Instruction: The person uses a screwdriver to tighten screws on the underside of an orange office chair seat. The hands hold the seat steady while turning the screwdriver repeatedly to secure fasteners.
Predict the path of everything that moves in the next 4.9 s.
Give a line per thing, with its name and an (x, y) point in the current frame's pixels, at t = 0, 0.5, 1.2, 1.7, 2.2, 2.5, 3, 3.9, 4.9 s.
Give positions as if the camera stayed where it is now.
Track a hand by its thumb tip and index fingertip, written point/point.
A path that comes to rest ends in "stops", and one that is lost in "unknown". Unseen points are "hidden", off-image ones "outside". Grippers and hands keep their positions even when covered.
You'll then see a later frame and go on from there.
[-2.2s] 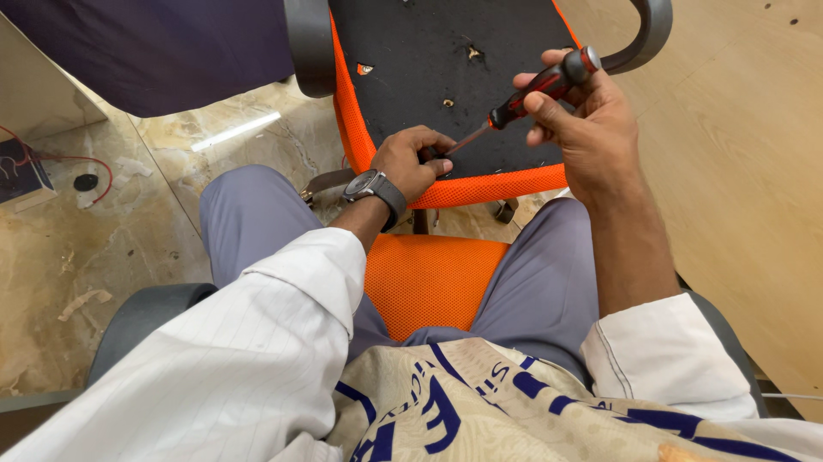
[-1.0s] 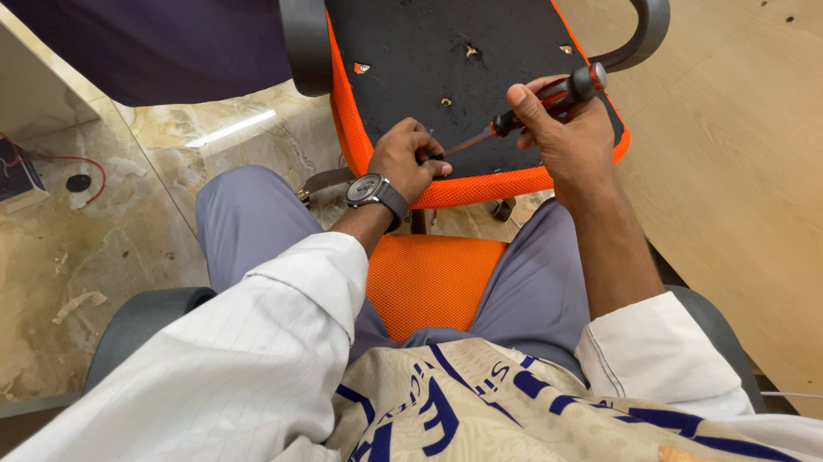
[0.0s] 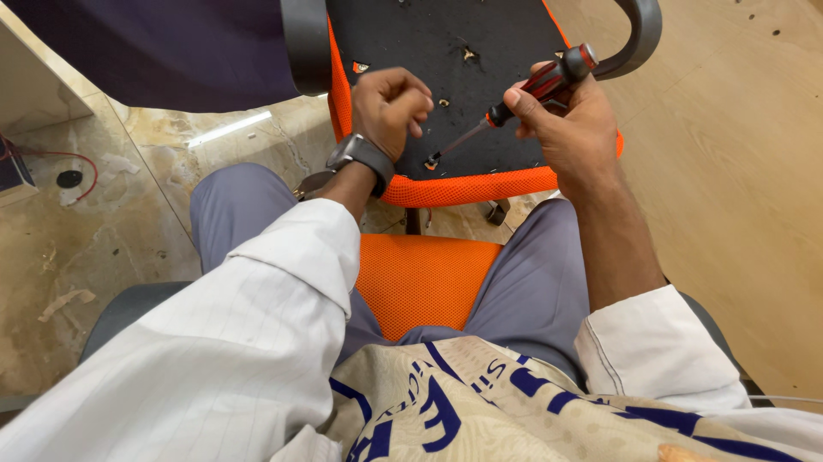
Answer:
left hand: (419, 93)/(428, 98) (446, 153)/(445, 148) (443, 156)/(445, 144) (442, 157)/(446, 147) (444, 160)/(446, 150) (438, 159)/(448, 148) (447, 165)/(452, 146) (448, 172)/(436, 147) (442, 170)/(438, 141)
right hand: (513, 94)/(538, 70) (510, 93)/(526, 92) (536, 103)/(547, 55) (532, 96)/(552, 62) (518, 90)/(528, 85) (521, 90)/(537, 61) (516, 87)/(537, 54) (492, 82)/(511, 64) (503, 89)/(516, 62)

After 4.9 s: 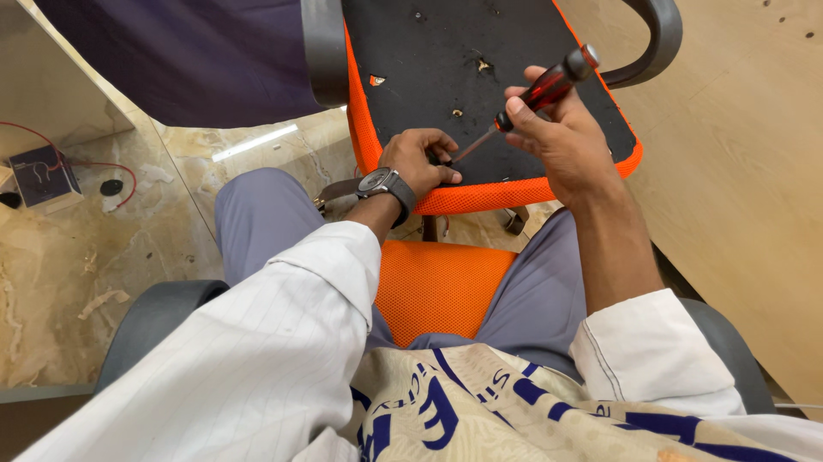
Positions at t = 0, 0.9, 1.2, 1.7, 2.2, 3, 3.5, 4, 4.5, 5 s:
red and black screwdriver: (525, 107) (529, 107) (528, 110) (534, 113) (530, 105) (525, 112) (526, 115) (533, 119) stops
left hand: (456, 180)/(453, 152) (459, 176)/(462, 147) (463, 185)/(456, 164) (462, 185)/(453, 172) (463, 181)/(452, 165) (461, 187)/(472, 159) (464, 188)/(462, 161) (461, 187)/(454, 163) stops
right hand: (517, 103)/(530, 76) (505, 113)/(531, 75) (499, 116)/(507, 101) (507, 115)/(513, 102) (502, 113)/(514, 97) (495, 132)/(514, 95) (489, 129)/(516, 96) (504, 126)/(523, 104) (506, 132)/(534, 88) (520, 112)/(529, 103)

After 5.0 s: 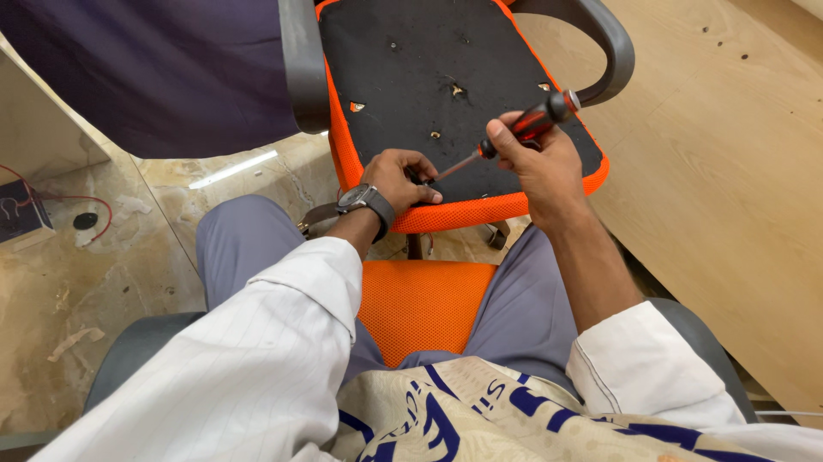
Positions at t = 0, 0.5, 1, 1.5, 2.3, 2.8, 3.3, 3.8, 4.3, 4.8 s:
right hand: (491, 129)/(500, 120) (506, 142)/(516, 126) (511, 157)/(516, 102) (504, 156)/(524, 105) (500, 129)/(524, 104) (499, 130)/(530, 93) (495, 134)/(513, 98) (477, 143)/(501, 107) (480, 140)/(509, 100) (464, 149)/(487, 114)

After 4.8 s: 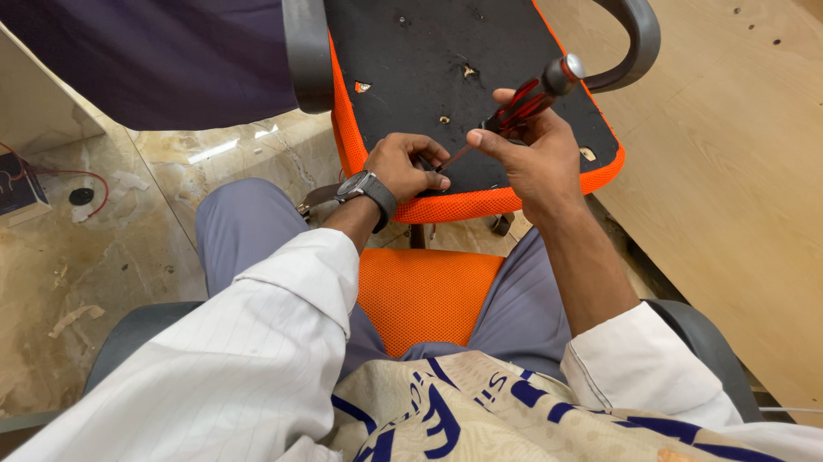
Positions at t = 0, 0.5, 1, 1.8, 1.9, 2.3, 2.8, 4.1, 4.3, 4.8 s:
red and black screwdriver: (511, 114) (516, 121) (516, 117) (517, 113) (515, 111) (523, 115) (521, 112) (521, 116) (525, 114) (527, 110)
right hand: (474, 136)/(499, 99) (475, 130)/(492, 113) (486, 122)/(498, 108) (491, 127)/(517, 88) (496, 132)/(521, 82) (494, 125)/(517, 93) (500, 110)/(521, 82) (509, 122)/(526, 94) (519, 125)/(541, 81) (515, 112)/(531, 86)

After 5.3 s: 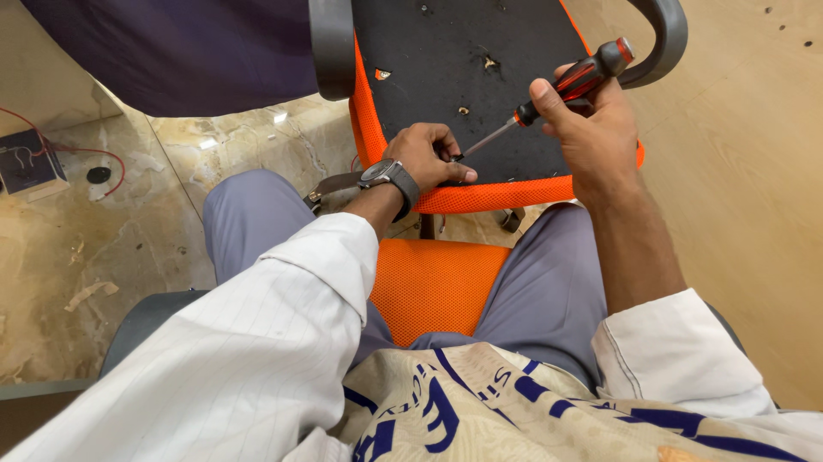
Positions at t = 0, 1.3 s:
right hand: (539, 89)/(562, 74) (526, 101)/(557, 60)

